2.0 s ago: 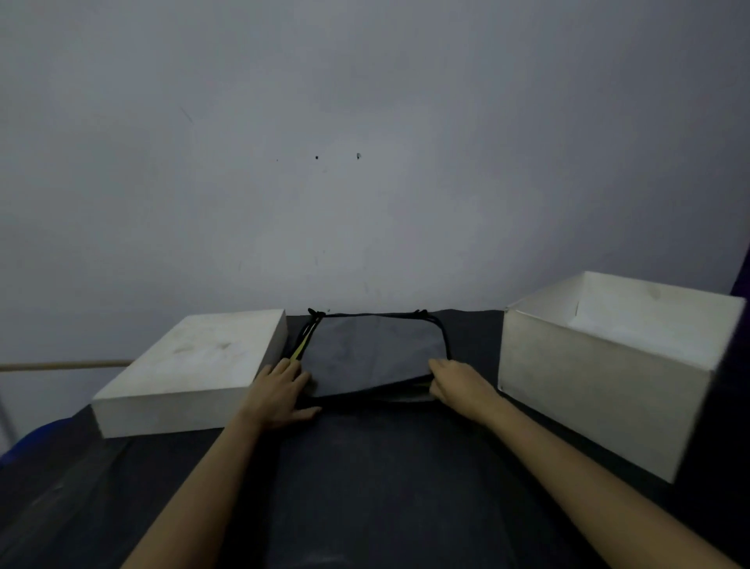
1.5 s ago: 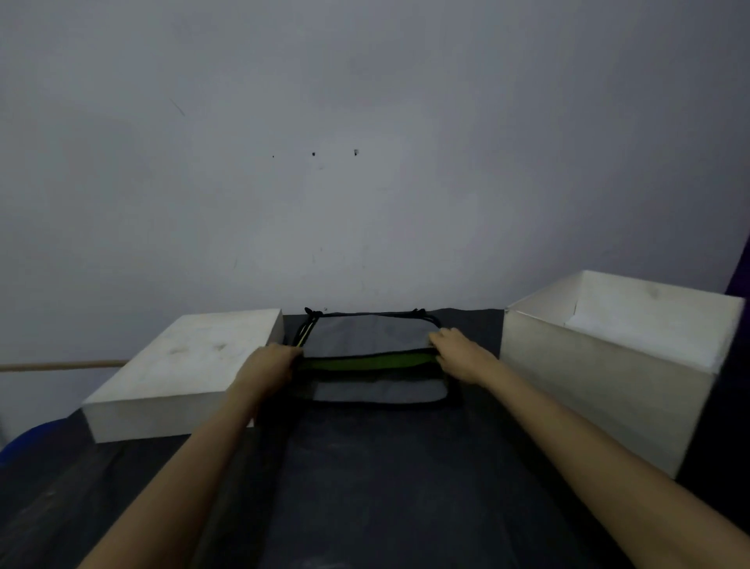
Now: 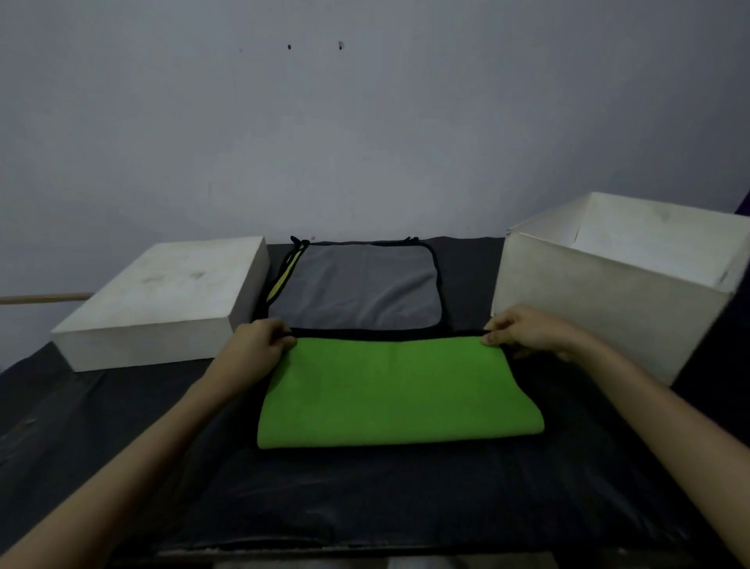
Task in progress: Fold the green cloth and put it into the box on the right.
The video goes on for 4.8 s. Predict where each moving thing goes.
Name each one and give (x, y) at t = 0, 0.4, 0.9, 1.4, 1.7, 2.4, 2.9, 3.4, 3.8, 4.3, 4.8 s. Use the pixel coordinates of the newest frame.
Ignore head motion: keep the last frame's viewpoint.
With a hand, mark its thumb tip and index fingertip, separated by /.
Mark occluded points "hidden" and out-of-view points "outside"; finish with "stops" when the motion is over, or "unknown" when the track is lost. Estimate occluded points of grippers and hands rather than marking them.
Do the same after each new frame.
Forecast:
green and gray cloth: (396, 391) (397, 393) (394, 398) (394, 399) (380, 405) (377, 412) (378, 412) (394, 414) (373, 413) (385, 418) (341, 410)
left hand: (289, 336)/(286, 339) (337, 356)/(307, 338) (306, 403)/(281, 356) (441, 397)/(431, 372) (431, 348)/(431, 368) (414, 348)/(402, 333) (414, 364)/(408, 356) (413, 324)/(421, 359) (387, 357)/(381, 363) (394, 361)/(372, 345) (329, 323)/(327, 375)
right hand: (480, 341)/(479, 344) (456, 337)/(481, 306) (481, 394)/(506, 355) (511, 405)/(550, 435) (448, 388)/(465, 392) (406, 471)/(404, 437) (444, 397)/(472, 393) (465, 383)/(467, 372) (440, 504)/(396, 442) (406, 405)/(434, 389) (348, 476)/(350, 421)

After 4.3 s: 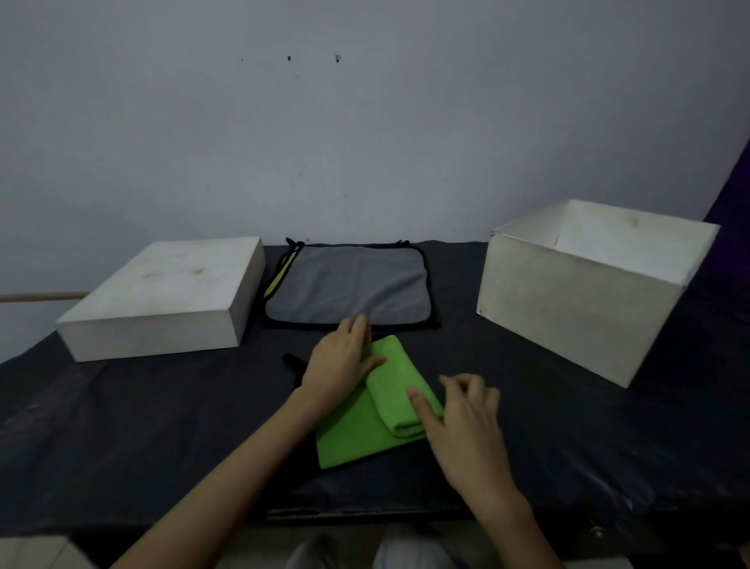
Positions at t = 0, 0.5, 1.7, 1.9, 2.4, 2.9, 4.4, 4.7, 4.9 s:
green and gray cloth: (377, 401) (337, 392) (343, 390) (344, 395) (358, 379) (525, 246) (558, 310) stops
left hand: (386, 350)/(365, 335) (325, 313)/(323, 362) (320, 362)/(288, 337) (311, 356)/(309, 344) (339, 356)/(277, 349) (497, 222)/(492, 221) (524, 281)/(518, 266) unknown
right hand: (397, 385)/(423, 375) (343, 453)/(346, 399) (333, 475)/(322, 398) (338, 435)/(343, 416) (352, 381)/(352, 387) (544, 244)/(508, 255) (563, 309)/(572, 304) unknown

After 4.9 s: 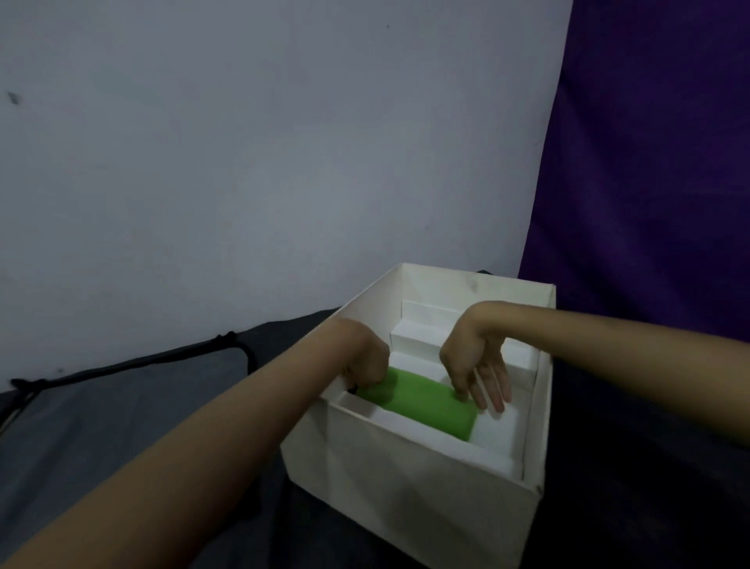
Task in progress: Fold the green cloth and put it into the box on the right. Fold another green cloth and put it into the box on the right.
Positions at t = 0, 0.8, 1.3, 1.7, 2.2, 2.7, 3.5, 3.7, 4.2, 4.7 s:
green and gray cloth: (111, 428) (137, 441) (136, 435) (139, 425) (88, 438) outside outside outside outside outside
left hand: (366, 379)/(365, 376) outside outside outside outside unknown

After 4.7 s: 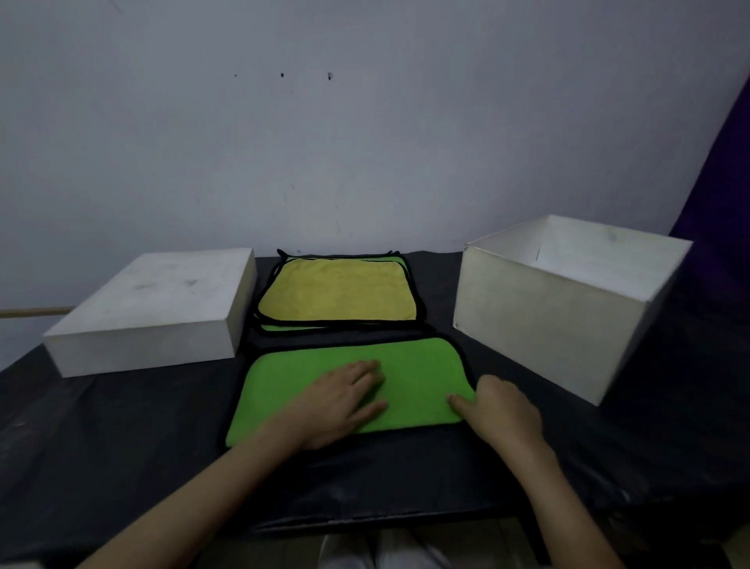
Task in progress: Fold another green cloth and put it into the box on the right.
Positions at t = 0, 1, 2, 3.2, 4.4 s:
green and gray cloth: (354, 387) (335, 394) (312, 394) (315, 392) (295, 390)
left hand: (392, 405)/(387, 366) (368, 367)/(368, 344) (329, 349)/(337, 351) (342, 346)/(308, 339) (278, 351)/(275, 363)
right hand: (448, 389)/(471, 397) (351, 447)/(360, 400) (347, 413)/(316, 353) (331, 398)/(362, 390) (335, 447)/(286, 389)

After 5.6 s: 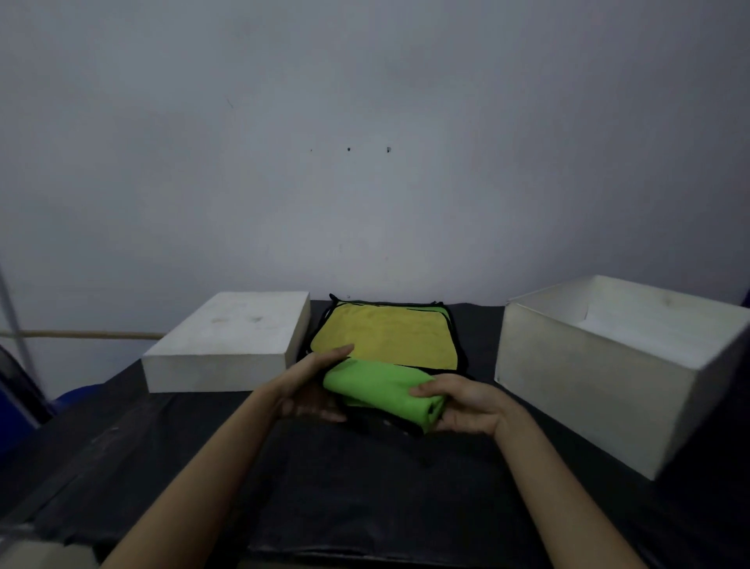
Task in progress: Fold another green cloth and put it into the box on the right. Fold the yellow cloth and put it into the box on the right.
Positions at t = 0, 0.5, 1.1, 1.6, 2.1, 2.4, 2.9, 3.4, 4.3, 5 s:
green and gray cloth: (383, 392) (477, 350) (604, 301) (622, 337) (615, 359) (619, 350) (612, 343) stops
yellow and gray cloth: (386, 336) (386, 336) (386, 336) (386, 336) (386, 336) (386, 336) (386, 336) (386, 336) (384, 339) (388, 319)
left hand: (364, 358)/(368, 378) (442, 333)/(449, 339) (557, 286)/(561, 291) (591, 303)/(579, 307) (590, 331)/(583, 321) (610, 331)/(609, 335) (590, 317)/(593, 326) (419, 315)/(419, 315) (343, 361)/(332, 354) (320, 317)/(323, 310)
right hand: (401, 405)/(385, 393) (510, 347)/(494, 352) (643, 307)/(637, 316) (659, 349)/(669, 360) (635, 365)/(678, 375) (656, 366)/(691, 371) (656, 341)/(643, 353) (486, 292)/(492, 293) (446, 366)/(443, 364) (446, 319)/(453, 326)

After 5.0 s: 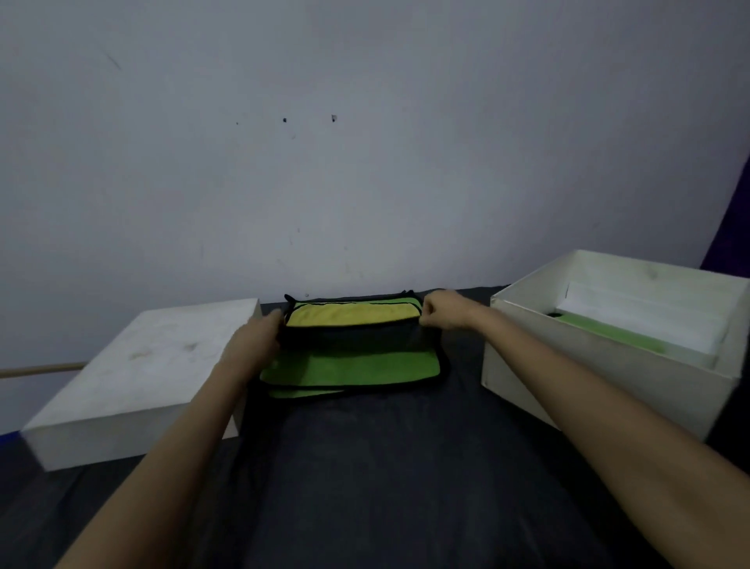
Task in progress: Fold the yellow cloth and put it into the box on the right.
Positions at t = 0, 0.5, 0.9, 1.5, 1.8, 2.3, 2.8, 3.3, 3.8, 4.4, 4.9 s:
yellow and gray cloth: (353, 320) (369, 392) (387, 451) (366, 472) (363, 456) (364, 449) (361, 457) (371, 460) (342, 475) stops
left hand: (270, 336)/(273, 326) (263, 424)/(281, 447) outside/(275, 543) (257, 461)/(265, 462) (240, 421)/(246, 415) (247, 422)/(248, 413) (264, 526)/(228, 481) (336, 484)/(301, 406) (357, 389)/(369, 425) (374, 415)/(367, 429) (359, 394)/(332, 380)
right hand: (420, 321)/(428, 326) (495, 411)/(493, 411) (558, 485)/(539, 489) (471, 417)/(466, 414) (454, 389)/(451, 388) (442, 382)/(443, 380) (465, 457)/(505, 461) (470, 467)/(505, 464) (409, 440)/(415, 430) (395, 499)/(368, 463) (404, 469)/(411, 457)

